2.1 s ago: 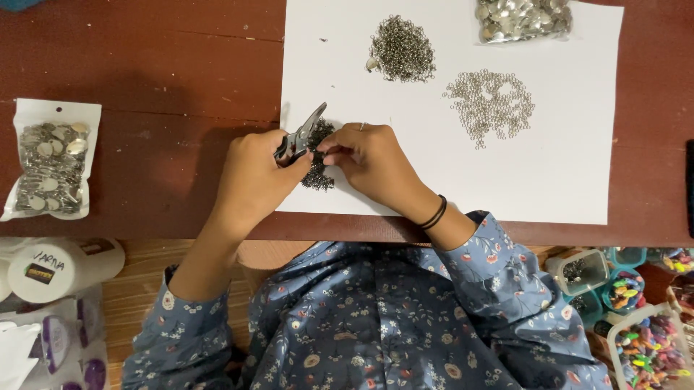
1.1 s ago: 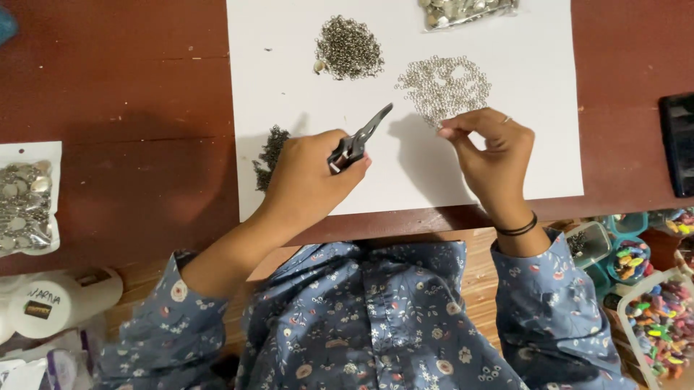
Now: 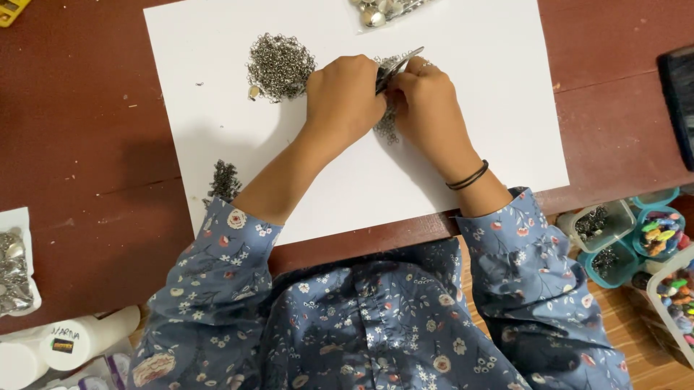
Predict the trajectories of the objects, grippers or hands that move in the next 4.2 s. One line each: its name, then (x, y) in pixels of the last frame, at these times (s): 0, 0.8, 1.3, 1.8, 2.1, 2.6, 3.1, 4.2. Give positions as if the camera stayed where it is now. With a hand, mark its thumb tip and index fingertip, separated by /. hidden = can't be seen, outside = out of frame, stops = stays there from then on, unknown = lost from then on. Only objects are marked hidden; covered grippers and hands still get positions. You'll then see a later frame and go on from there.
black-handled bent-nose pliers: (388, 75) (393, 70) (396, 77) (369, 77) (312, 136) (295, 168) (294, 175) (292, 176)
small silver jump ring: hidden hidden hidden hidden (364, 111) (323, 125) (319, 129) (312, 141)
left hand: (369, 94)/(364, 91) (385, 87)/(367, 90) (382, 94)/(372, 92) (373, 91)/(366, 93) (312, 150)/(328, 138) (295, 180)/(308, 165) (293, 186)/(308, 172) (289, 187)/(298, 182)
right hand: (409, 99)/(391, 96) (425, 89)/(412, 77) (416, 96)/(402, 92) (399, 74)/(400, 82) (366, 113)/(366, 114) (326, 126)/(328, 127) (323, 130)/(328, 132) (316, 142)/(316, 139)

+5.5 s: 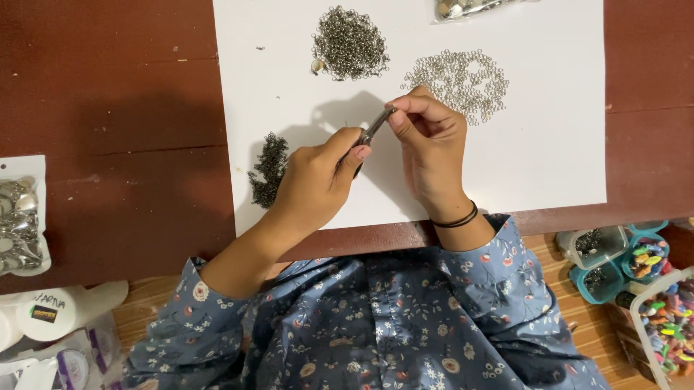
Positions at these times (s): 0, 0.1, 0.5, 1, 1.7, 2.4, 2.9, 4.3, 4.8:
black-handled bent-nose pliers: (365, 138) (365, 138) (365, 139) (363, 141) (361, 142) (359, 140) (361, 143) (362, 147) (357, 149)
left hand: (360, 149)/(364, 153) (361, 149)/(364, 154) (364, 149)/(364, 158) (360, 150)/(360, 162) (356, 151)/(358, 164) (356, 148)/(363, 164) (359, 149)/(361, 169) (357, 159)/(347, 165) (356, 159)/(349, 169)
right hand: (388, 109)/(389, 105) (387, 110)/(388, 105) (390, 109)/(387, 107) (386, 112)/(381, 112) (383, 111)/(380, 107) (392, 110)/(402, 98) (393, 108)/(404, 91) (394, 120)/(404, 63) (389, 120)/(401, 59)

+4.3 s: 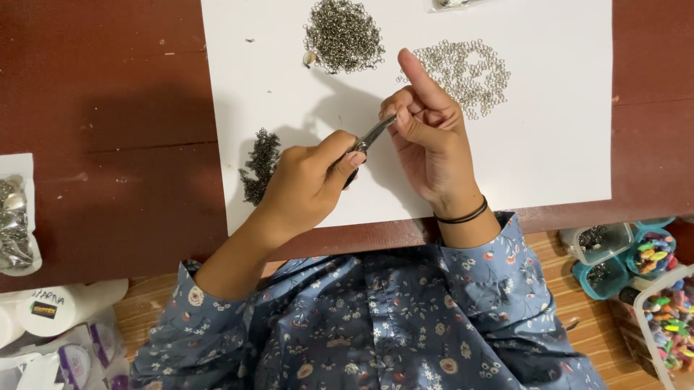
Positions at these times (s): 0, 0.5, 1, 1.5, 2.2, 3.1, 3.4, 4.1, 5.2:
black-handled bent-nose pliers: (361, 145) (356, 147) (341, 130) (390, 134) (448, 57) (464, 61) (465, 61) (429, 83) (394, 118)
small silver jump ring: hidden hidden hidden hidden hidden hidden hidden (475, 64) (425, 79)
left hand: (356, 157)/(346, 163) (355, 158)/(348, 168) (340, 142)/(341, 148) (403, 158)/(374, 164) (434, 74)/(422, 81) (441, 82)/(434, 79) (445, 81)/(436, 86) (439, 88)/(440, 97) (395, 133)/(399, 125)
right hand: (394, 116)/(405, 57) (389, 117)/(402, 53) (395, 108)/(406, 61) (521, 78)/(512, 86) (522, 63)/(520, 70) (484, 91)/(471, 87) (481, 82)/(476, 80) (478, 62)/(474, 72) (428, 82)/(428, 82)

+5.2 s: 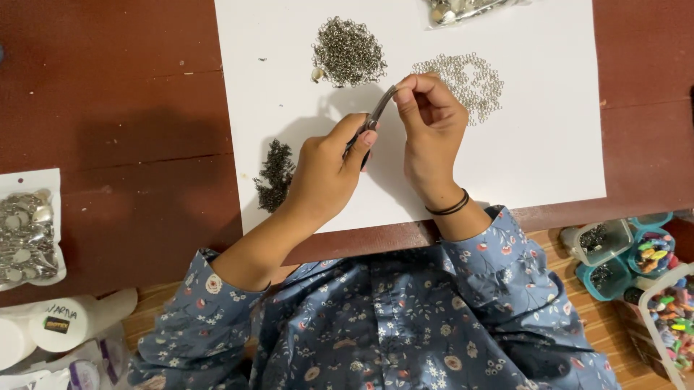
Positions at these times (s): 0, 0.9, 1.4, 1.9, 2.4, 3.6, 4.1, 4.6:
small silver jump ring: (396, 87) (401, 90) (396, 95) (400, 97) stops
left hand: (370, 136)/(376, 129) (367, 135)/(374, 151) (369, 139)/(367, 147) (370, 141)/(376, 146) (365, 141)/(365, 137) (371, 144)/(371, 155) (371, 146)/(370, 144) (368, 147)/(364, 152)
right hand: (399, 89)/(399, 90) (406, 85)/(401, 83) (395, 104)/(397, 94) (404, 98)/(409, 92) (398, 101)/(405, 96) stops

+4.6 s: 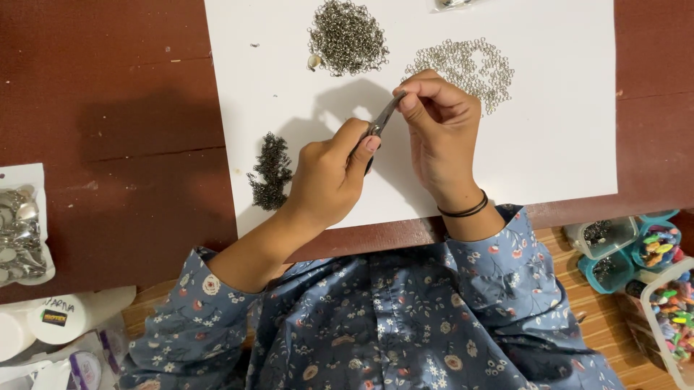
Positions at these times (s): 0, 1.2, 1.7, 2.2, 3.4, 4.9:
black-handled bent-nose pliers: (373, 130) (373, 127) (378, 134) (375, 126) (372, 132) (358, 124)
left hand: (370, 142)/(366, 147) (369, 138)/(368, 150) (379, 144)/(374, 159) (367, 139)/(365, 130) (369, 146)/(365, 144) (356, 135)/(349, 143)
right hand: (403, 97)/(400, 91) (410, 94)/(422, 80) (412, 91)/(425, 60) (412, 94)/(426, 49) (406, 97)/(425, 38) (405, 92)/(429, 34)

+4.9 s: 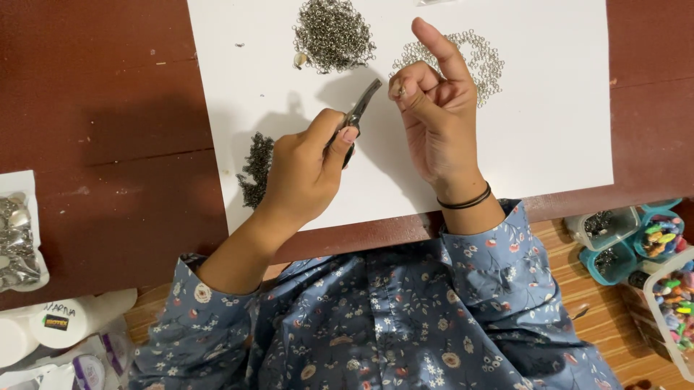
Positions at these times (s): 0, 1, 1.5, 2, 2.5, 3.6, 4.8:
black-handled bent-nose pliers: (350, 121) (345, 83) outside outside (269, 42) (256, 150) (304, 130)
left hand: (348, 132)/(342, 140) (347, 98)/(328, 112) (336, 1)/(322, 1) (326, 3)/outside (289, 61)/(247, 84) (258, 164)/(247, 176) (311, 143)/(303, 152)
right hand: (397, 87)/(421, 27) (355, 85)/(378, 3) outside/(359, 1) outside/(356, 1) (333, 82)/(326, 67) (285, 156)/(285, 150) (388, 117)/(389, 118)

